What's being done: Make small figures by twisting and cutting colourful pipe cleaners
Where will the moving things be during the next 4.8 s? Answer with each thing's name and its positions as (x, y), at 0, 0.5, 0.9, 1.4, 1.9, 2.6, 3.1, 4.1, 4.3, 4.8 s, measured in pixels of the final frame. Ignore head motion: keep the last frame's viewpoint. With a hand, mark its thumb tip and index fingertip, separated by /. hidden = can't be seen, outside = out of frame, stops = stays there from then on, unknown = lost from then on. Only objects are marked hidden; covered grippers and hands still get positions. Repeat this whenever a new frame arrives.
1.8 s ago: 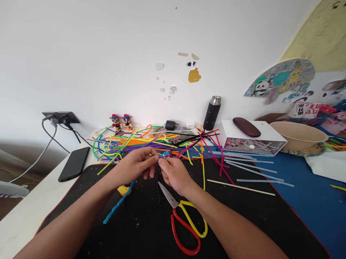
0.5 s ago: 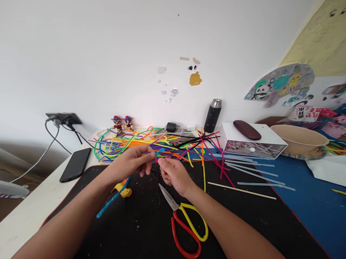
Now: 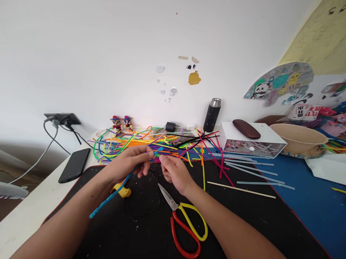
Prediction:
blue twisted pipe cleaner: (125, 180) (125, 181) (123, 184) (129, 193) (126, 198) (125, 206) (125, 208) (131, 197) stops
red lighter: hidden hidden (172, 152) (172, 153) (171, 155) (169, 158) (169, 159) (172, 154) (171, 156) (169, 156)
left hand: (157, 154)/(150, 161) (158, 156)/(151, 162) (160, 160)/(152, 165) (161, 159)/(153, 166) (163, 159)/(154, 167) (163, 161)/(156, 167) (163, 161)/(156, 168) (160, 161)/(153, 165) (160, 162)/(154, 167) (158, 159)/(154, 164)
right hand: (160, 155)/(165, 169) (167, 148)/(167, 158) (164, 151)/(172, 158) (163, 152)/(170, 160) (161, 157)/(163, 155) (163, 159)/(161, 158) (163, 160)/(161, 160) (164, 154)/(163, 156) (163, 155)/(162, 157) (161, 157)/(162, 156)

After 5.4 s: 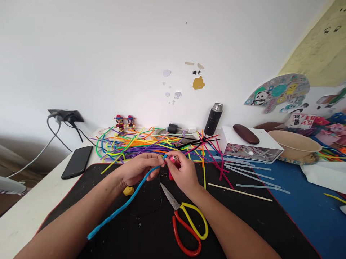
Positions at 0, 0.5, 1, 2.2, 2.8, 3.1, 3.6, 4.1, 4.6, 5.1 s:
blue twisted pipe cleaner: (131, 199) (125, 193) (162, 138) (146, 145) (149, 147) (149, 149) (150, 143) (158, 134) (142, 139) (146, 141)
left hand: (165, 161)/(162, 167) (165, 162)/(161, 167) (165, 161)/(163, 157) (164, 154)/(160, 153) (166, 155)/(162, 155) (166, 155)/(162, 154) (165, 154)/(160, 156) (163, 161)/(161, 164) (165, 152)/(160, 155) (167, 156)/(163, 156)
right hand: (167, 159)/(166, 156) (167, 161)/(164, 158) (166, 157)/(170, 165) (167, 154)/(168, 160) (168, 154)/(170, 158) (168, 153)/(169, 158) (166, 156)/(167, 160) (160, 165)/(163, 168) (166, 155)/(167, 158) (168, 154)/(169, 157)

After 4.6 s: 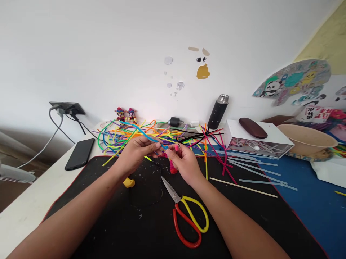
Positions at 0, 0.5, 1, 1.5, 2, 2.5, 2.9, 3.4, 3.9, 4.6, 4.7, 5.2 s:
blue twisted pipe cleaner: (142, 132) (145, 134) (147, 133) (149, 130) (149, 134) (140, 134) (136, 141) (135, 152) (136, 144) (137, 139) (137, 139) (136, 145)
left hand: (165, 145)/(160, 148) (167, 150)/(163, 149) (167, 151)/(162, 151) (167, 152)/(163, 153) (167, 156)/(164, 152) (167, 156)/(164, 153) (168, 156)/(163, 155) (169, 156)/(164, 155) (169, 155)/(166, 152) stops
right hand: (167, 148)/(168, 152) (169, 147)/(170, 151) (165, 153)/(169, 157) (163, 155)/(167, 159) (164, 153)/(171, 158) (165, 152)/(170, 156) stops

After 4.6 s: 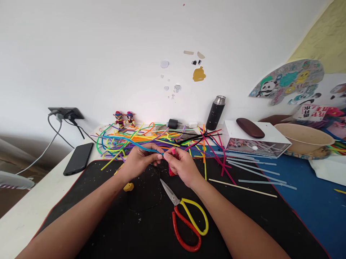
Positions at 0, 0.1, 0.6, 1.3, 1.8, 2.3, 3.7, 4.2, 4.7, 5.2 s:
blue twisted pipe cleaner: (134, 142) (134, 142) (133, 148) (134, 138) (135, 138) (137, 138) (143, 136) (124, 126) (121, 124) (117, 124)
red lighter: (173, 152) (173, 152) (173, 152) (176, 149) (175, 149) (174, 150) (171, 153) (167, 170) (183, 174) (190, 178)
left hand: (166, 156)/(162, 154) (166, 156)/(162, 155) (167, 157)/(163, 154) (160, 149)/(157, 151) (162, 151)/(160, 152) (163, 152)/(160, 153) (160, 148)/(158, 149) (143, 133)/(145, 136) (142, 134)/(145, 138) (139, 134)/(144, 138)
right hand: (163, 154)/(168, 158) (164, 154)/(167, 158) (164, 153)/(169, 157) (167, 150)/(169, 155) (167, 148)/(169, 154) (166, 150)/(169, 155) (164, 154)/(164, 154) (152, 173)/(159, 178) (177, 180)/(182, 178) (178, 222)/(180, 204)

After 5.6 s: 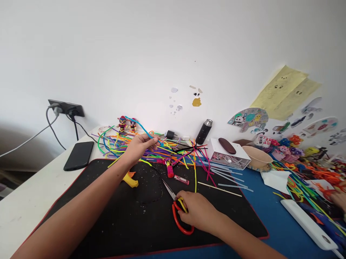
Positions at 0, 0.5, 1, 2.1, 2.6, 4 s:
blue twisted pipe cleaner: (144, 129) (146, 132) (141, 131) (129, 127) (133, 127) (139, 132)
red and yellow scissors: (178, 204) (184, 209) (182, 175) (165, 166) (167, 164) (168, 164)
left hand: (161, 138)/(159, 142) (161, 140)/(158, 144) (155, 136)/(154, 138) (150, 133)/(150, 133) (154, 137)/(154, 136) (158, 143)/(159, 141)
right hand: (182, 213)/(176, 202) (185, 206)/(182, 210) (184, 176)/(178, 177) (168, 160)/(156, 163) (167, 157)/(159, 163) (166, 157)/(162, 165)

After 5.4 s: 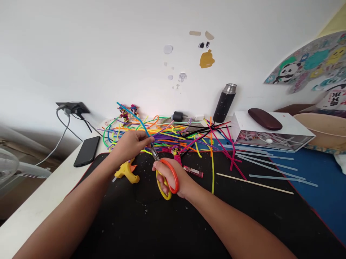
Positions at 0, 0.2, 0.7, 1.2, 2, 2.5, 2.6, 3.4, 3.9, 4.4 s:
blue twisted pipe cleaner: (139, 120) (143, 123) (149, 127) (151, 127) (158, 147) (162, 157) (162, 157) (165, 154) stops
red and yellow scissors: (161, 167) (160, 170) (160, 173) (159, 174) (177, 149) stops
left hand: (155, 138)/(147, 148) (157, 142)/(148, 151) (155, 146)/(148, 154) (156, 147)/(148, 153) (145, 154)/(144, 157) (148, 172)/(149, 171) (148, 172)/(147, 171) (167, 158)/(167, 157) (164, 158)/(165, 152) (167, 156)/(167, 153)
right hand: (151, 163)/(154, 170) (152, 167)/(153, 172) (153, 173)/(153, 176) (152, 174)/(152, 176) (171, 143)/(170, 149) (171, 143)/(171, 149) (171, 143)/(171, 149) (169, 143)/(169, 148) (170, 141)/(171, 148) (168, 143)/(168, 149)

